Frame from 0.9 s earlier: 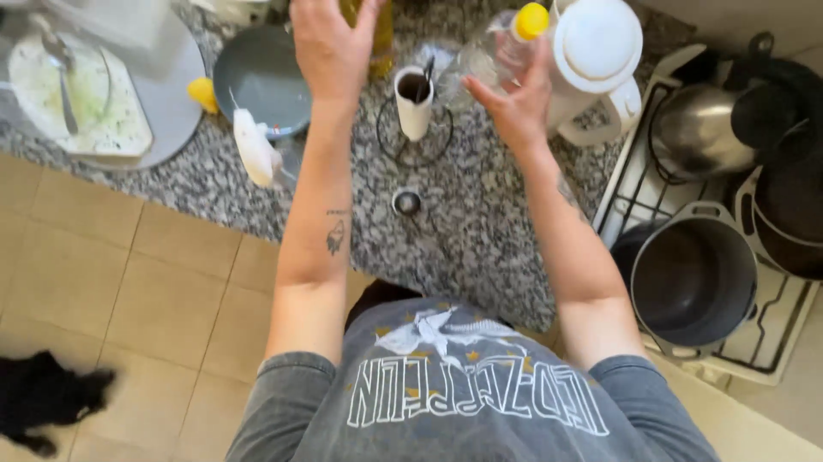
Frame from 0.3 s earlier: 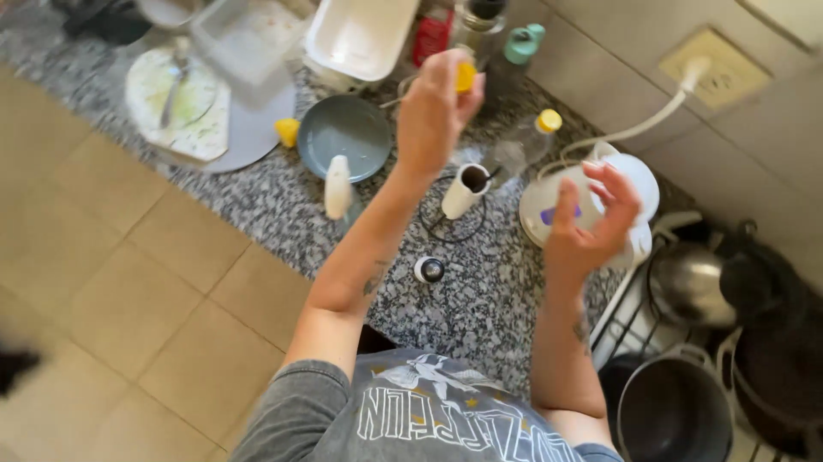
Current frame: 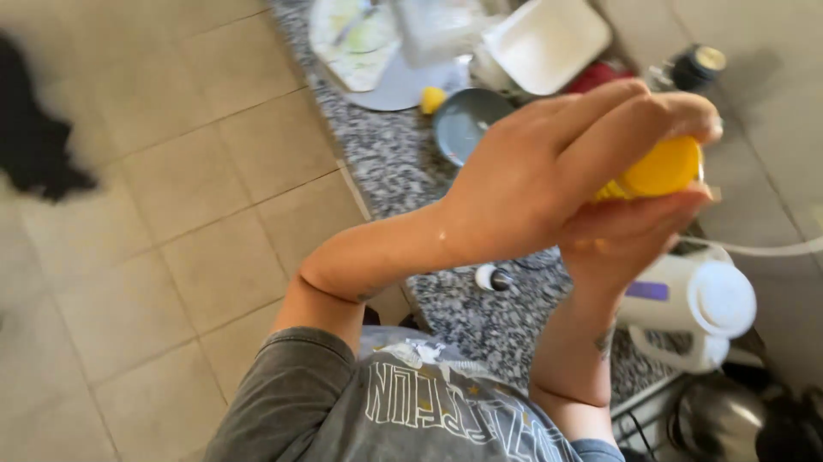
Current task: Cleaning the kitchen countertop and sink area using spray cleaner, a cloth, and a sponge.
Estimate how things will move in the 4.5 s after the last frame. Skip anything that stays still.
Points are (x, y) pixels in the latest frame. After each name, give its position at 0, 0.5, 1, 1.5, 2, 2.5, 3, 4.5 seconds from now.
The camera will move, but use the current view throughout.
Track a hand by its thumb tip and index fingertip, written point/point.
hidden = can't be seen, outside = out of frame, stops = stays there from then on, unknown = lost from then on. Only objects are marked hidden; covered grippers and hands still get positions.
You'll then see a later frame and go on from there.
yellow cooking oil bottle: (637, 177) (174, 122) (216, 7) outside outside (309, 22) hidden hidden
white cabinet door: hidden (303, 62) (303, 62) (287, 33) (220, 64) (217, 61) (210, 37) (237, 14)
left hand: (612, 178)/(602, 88) (195, 169)/(152, 93) (182, 17)/outside outside (145, 18)/(147, 17) (147, 46)/(155, 48) (154, 52)/(160, 57) (326, 247)/(340, 244)
right hand: (638, 148)/(659, 126) (128, 152)/(151, 46) outside outside outside (313, 17)/(315, 30) (283, 7)/(285, 11) (271, 433)/(285, 411)

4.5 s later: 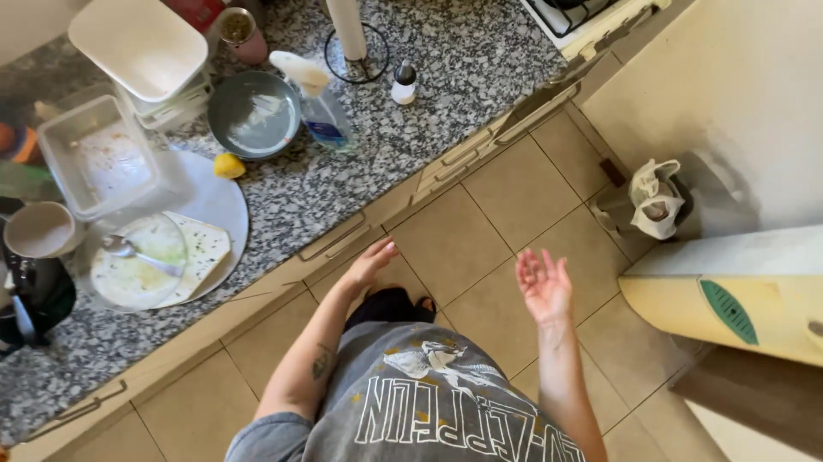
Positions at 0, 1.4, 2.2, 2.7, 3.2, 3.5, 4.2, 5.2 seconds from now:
white electric kettle: hidden outside outside outside outside outside outside (293, 364)
left hand: (393, 243)/(387, 240) (423, 10)/(404, 13) outside outside (382, 10)/(369, 11) outside outside (283, 389)/(250, 389)
right hand: (563, 257)/(543, 252) outside outside outside outside outside outside (314, 310)/(291, 298)

